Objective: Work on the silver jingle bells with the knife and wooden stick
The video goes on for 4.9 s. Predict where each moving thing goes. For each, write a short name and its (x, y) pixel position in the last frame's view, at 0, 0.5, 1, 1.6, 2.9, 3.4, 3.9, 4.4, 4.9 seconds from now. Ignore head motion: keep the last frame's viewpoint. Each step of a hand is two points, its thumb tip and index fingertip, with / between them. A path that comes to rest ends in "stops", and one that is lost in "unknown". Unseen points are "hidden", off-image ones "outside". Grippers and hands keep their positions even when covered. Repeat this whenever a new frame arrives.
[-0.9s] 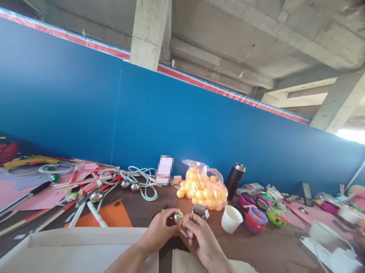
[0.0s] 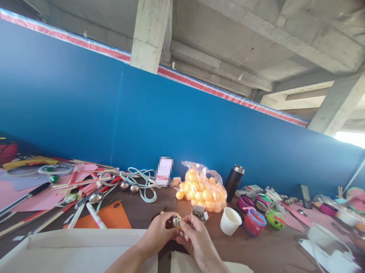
silver-studded small ball: (176, 221) (176, 224) (177, 223) (164, 204) (158, 201) stops
small wooden-handled hammer: hidden hidden hidden (174, 229) (179, 212) (174, 218) (173, 219) (173, 218) (174, 216)
left hand: (181, 230)/(182, 226) (178, 233)/(182, 228) (177, 234)/(183, 227) (167, 208)/(164, 197) (162, 203)/(159, 197) stops
right hand: (182, 220)/(183, 224) (181, 223)/(184, 226) (181, 222)/(184, 227) (186, 244)/(185, 240) (184, 227)/(185, 229) (181, 234)/(181, 234) (180, 237)/(180, 234) unknown

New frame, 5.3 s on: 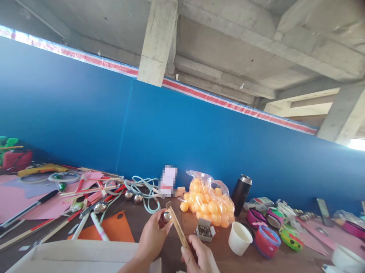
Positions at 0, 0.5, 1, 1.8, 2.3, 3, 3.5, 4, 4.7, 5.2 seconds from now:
silver-studded small ball: (167, 217) (170, 217) (170, 219) (172, 226) (172, 227) (170, 229) (163, 218) (160, 213) stops
small wooden-handled hammer: (179, 229) (176, 236) (176, 238) (178, 239) (177, 240) (176, 243) (179, 230) (178, 231) (177, 231) (181, 227)
left hand: (169, 221)/(168, 211) (166, 225)/(168, 219) (169, 222)/(169, 215) (167, 234)/(172, 226) (167, 236)/(170, 226) (166, 238)/(170, 228) (167, 222)/(165, 214) (165, 216)/(161, 209) (164, 213)/(160, 208) (163, 213)/(159, 207)
right hand: (183, 248)/(186, 256) (180, 252)/(183, 255) (181, 260)/(183, 256) (186, 262)/(186, 260) (185, 263)/(186, 260) (182, 269)/(187, 269) (185, 248)/(185, 260) (185, 248)/(185, 263) (184, 246)/(185, 262) (185, 242)/(186, 260)

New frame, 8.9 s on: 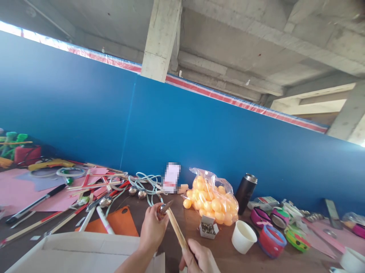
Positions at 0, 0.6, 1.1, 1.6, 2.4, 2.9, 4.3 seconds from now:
silver-studded small ball: (163, 209) (163, 211) (169, 213) (170, 214) (170, 216) stops
small wooden-handled hammer: (177, 229) (178, 230) (177, 232) (176, 233) (176, 235) stops
left hand: (166, 213)/(164, 206) (167, 213)/(165, 208) (169, 216)/(168, 211) (170, 217)/(168, 213) (170, 219)/(168, 215) stops
right hand: (183, 245)/(183, 262) (183, 245)/(185, 262) (181, 247)/(182, 261) (181, 249)/(181, 260) (182, 253)/(183, 260) stops

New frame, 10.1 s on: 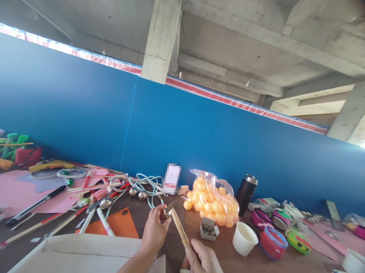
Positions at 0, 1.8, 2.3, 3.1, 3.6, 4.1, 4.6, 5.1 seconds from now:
silver-studded small ball: (166, 213) (169, 213) (169, 215) (170, 217) (171, 219) stops
small wooden-handled hammer: (180, 229) hidden hidden (178, 237) (178, 239) stops
left hand: (168, 216)/(166, 206) (168, 220)/(168, 209) (168, 220)/(168, 209) (170, 222)/(169, 213) (170, 223)/(170, 216) stops

